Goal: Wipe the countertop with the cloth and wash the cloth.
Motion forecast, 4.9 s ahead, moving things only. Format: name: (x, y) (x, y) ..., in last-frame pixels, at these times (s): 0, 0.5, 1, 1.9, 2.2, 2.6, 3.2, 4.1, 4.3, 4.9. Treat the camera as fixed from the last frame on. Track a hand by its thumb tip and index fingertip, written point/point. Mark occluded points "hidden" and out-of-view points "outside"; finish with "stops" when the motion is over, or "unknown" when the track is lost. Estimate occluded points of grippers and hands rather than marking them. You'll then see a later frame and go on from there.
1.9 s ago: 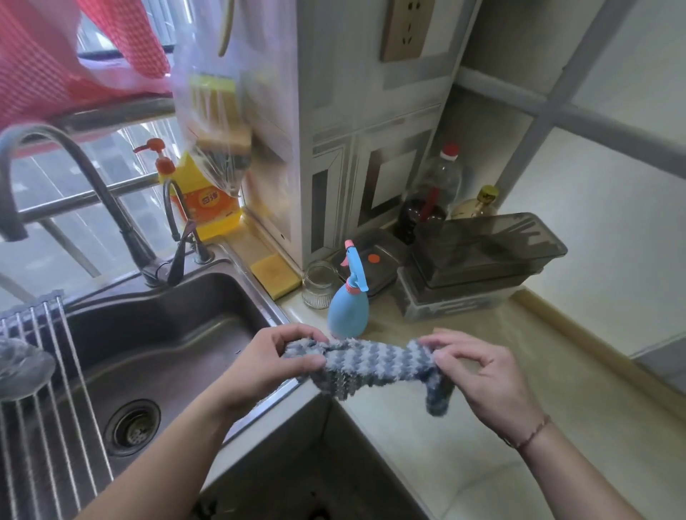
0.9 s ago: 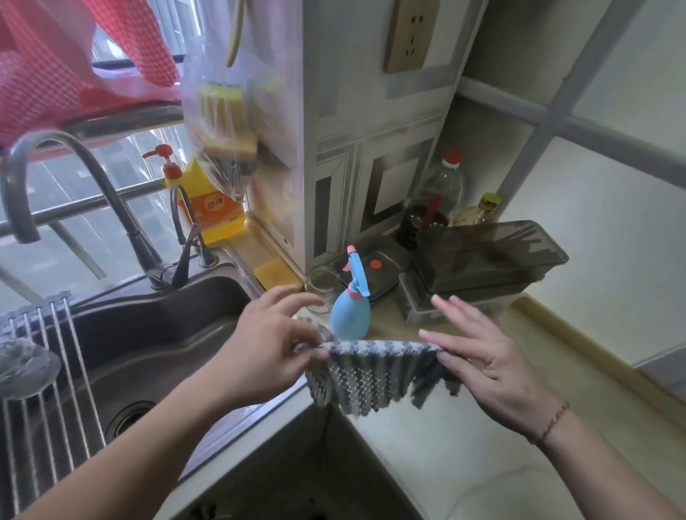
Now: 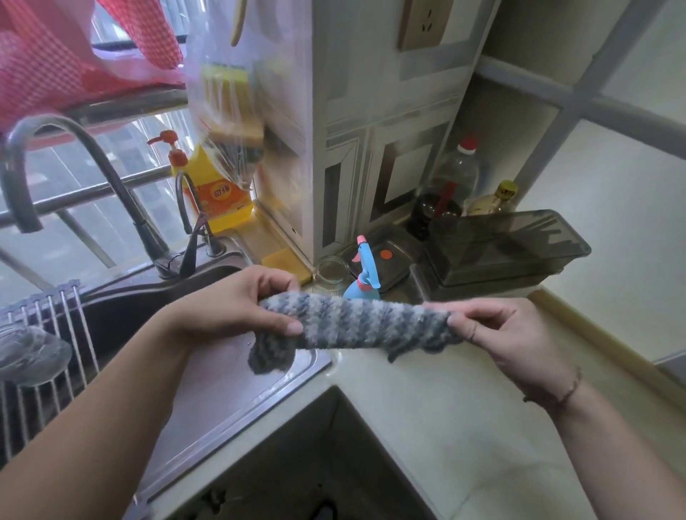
grey and white striped cloth: (354, 324) (355, 348) (368, 354) (376, 356) (415, 396) (460, 440) (519, 510) outside outside outside
left hand: (304, 331)/(295, 318) (307, 364)/(314, 319) (334, 372)/(324, 372) (338, 383)/(344, 387) (376, 449)/(388, 439) (426, 507)/(437, 487) outside outside outside outside
right hand: (443, 320)/(431, 314) (411, 380)/(407, 352) (407, 323)/(408, 328) (408, 337)/(407, 339) (459, 375)/(445, 372) (503, 411)/(483, 405) (561, 468)/(525, 452) outside outside outside

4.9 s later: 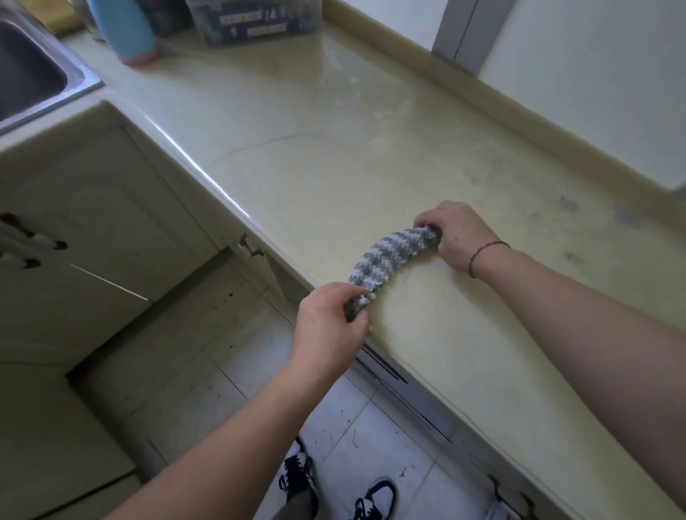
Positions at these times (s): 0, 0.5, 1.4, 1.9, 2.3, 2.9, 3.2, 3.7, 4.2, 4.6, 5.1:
grey and white striped cloth: (386, 257) (433, 284) (454, 307) (484, 327) (473, 319) (105, 67) outside outside outside outside outside
left hand: (364, 307)/(369, 291) (422, 348)/(424, 329) (433, 324)/(443, 308) (423, 300)/(433, 282) (326, 254)/(340, 238) outside outside outside outside outside outside
right hand: (445, 234)/(415, 231) (492, 269)/(459, 263) (453, 341)/(454, 323) (510, 323)/(519, 313) (458, 343)/(475, 313) (89, 54)/(101, 57) outside outside outside outside outside

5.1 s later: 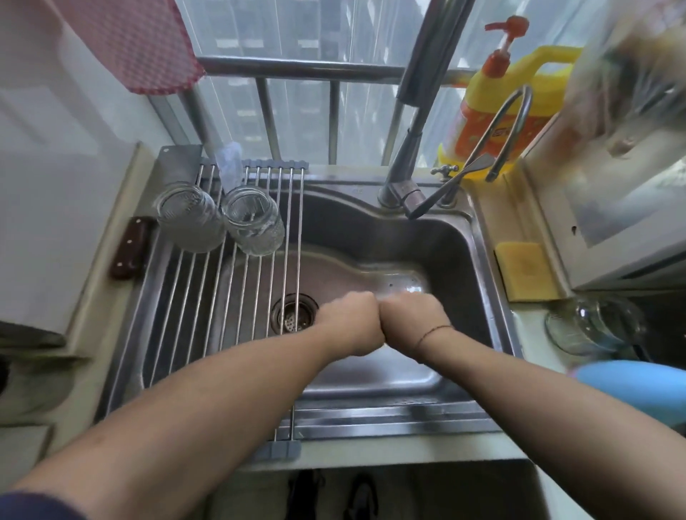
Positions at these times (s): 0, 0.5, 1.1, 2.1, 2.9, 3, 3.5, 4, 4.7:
grey and white striped cloth: (383, 336) (373, 327) outside hidden hidden hidden outside outside hidden
left hand: (368, 322)/(371, 323) (389, 350)/(372, 345) (592, 518)/(579, 509) unknown
right hand: (392, 319)/(384, 324) (378, 337)/(375, 312) outside unknown

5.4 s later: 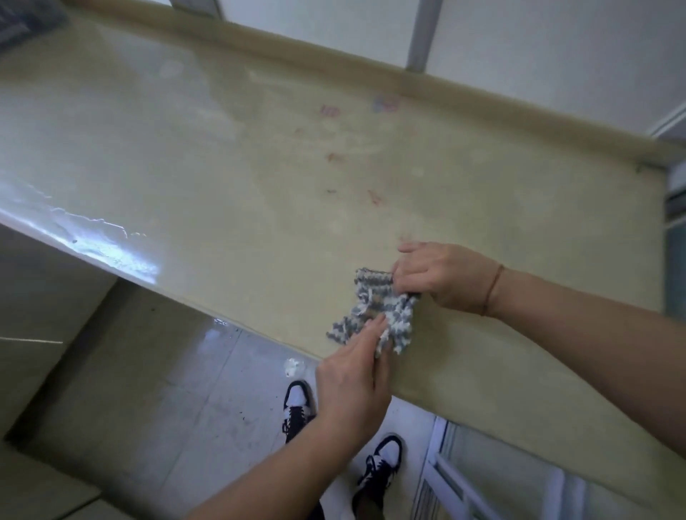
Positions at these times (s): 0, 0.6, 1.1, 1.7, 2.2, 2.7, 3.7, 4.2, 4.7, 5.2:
grey and white striped cloth: (377, 309) (469, 336) (536, 355) (599, 397) (553, 394) (507, 380) (235, 251) (106, 212) outside outside
left hand: (385, 345)/(389, 318) (499, 390)/(493, 366) (551, 422)/(553, 394) (511, 374)/(537, 357) (451, 362)/(485, 316) (476, 419)/(486, 410) (210, 284)/(213, 275) (76, 240)/(82, 230) outside outside
right hand: (403, 267)/(397, 287) (520, 310)/(498, 323) (604, 356)/(577, 355) (598, 432)/(630, 421) (499, 404)/(505, 411) (520, 389)/(535, 369) (245, 242)/(255, 229) (119, 200)/(119, 186) outside outside

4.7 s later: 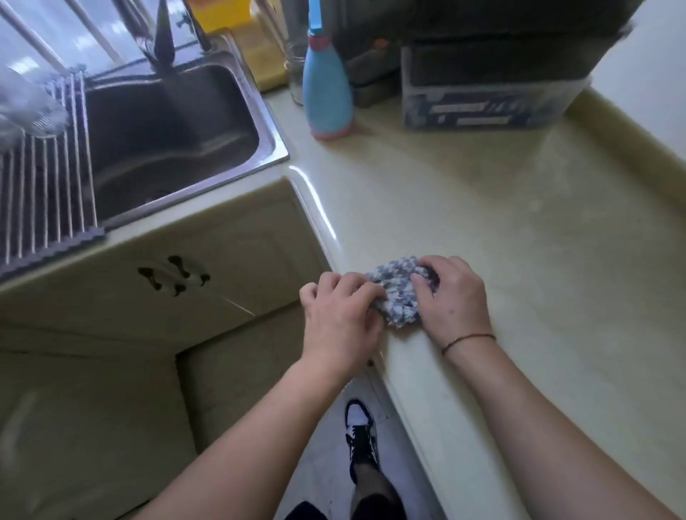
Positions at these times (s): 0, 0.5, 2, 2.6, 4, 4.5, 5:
grey and white striped cloth: (399, 289) (342, 184) outside (108, 133) (122, 107) (109, 89) (149, 127)
left hand: (372, 311)/(380, 298) (322, 203)/(323, 193) (81, 45)/(133, 70) (96, 84)/(113, 120) (114, 106)/(123, 128) (104, 86)/(119, 121) (129, 90)/(133, 125)
right hand: (419, 276)/(419, 264) (355, 169)/(353, 163) outside (135, 127)/(103, 117) (118, 80)/(128, 87) (107, 72)/(119, 99) (154, 127)/(145, 115)

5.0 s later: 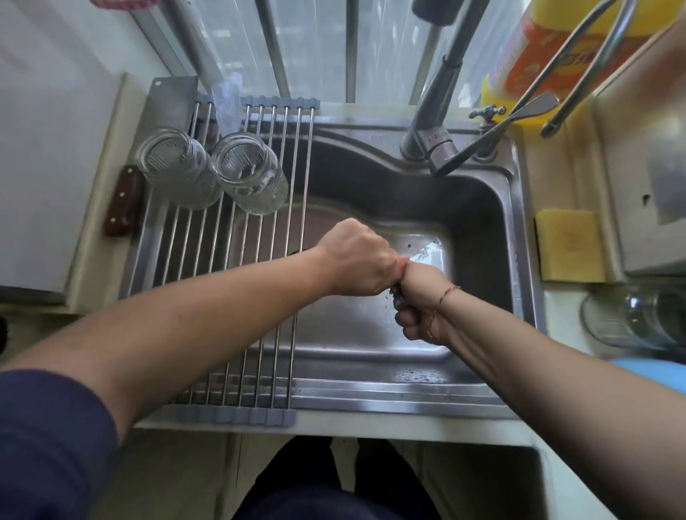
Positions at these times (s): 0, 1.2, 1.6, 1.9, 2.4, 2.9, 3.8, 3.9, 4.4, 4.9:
grey and white striped cloth: (398, 297) (462, 346) (462, 378) (479, 514) outside outside (606, 479) (608, 483) (642, 419) (649, 404)
blue spray bottle with pink nozzle: (654, 373) (654, 373) (654, 373) (654, 373) (654, 373) (654, 373) (668, 385) (666, 384) (641, 331) (616, 333)
left hand: (400, 246)/(370, 266) (426, 332)/(448, 251) (442, 315)/(477, 357) (549, 473)/(512, 454) outside outside outside outside outside (647, 417)/(665, 336)
right hand: (396, 284)/(402, 285) (593, 312)/(517, 259) (486, 443)/(536, 347) outside/(563, 471) outside outside (569, 482)/(603, 457) (566, 478)/(603, 454) (617, 424)/(631, 398) (609, 406)/(630, 375)

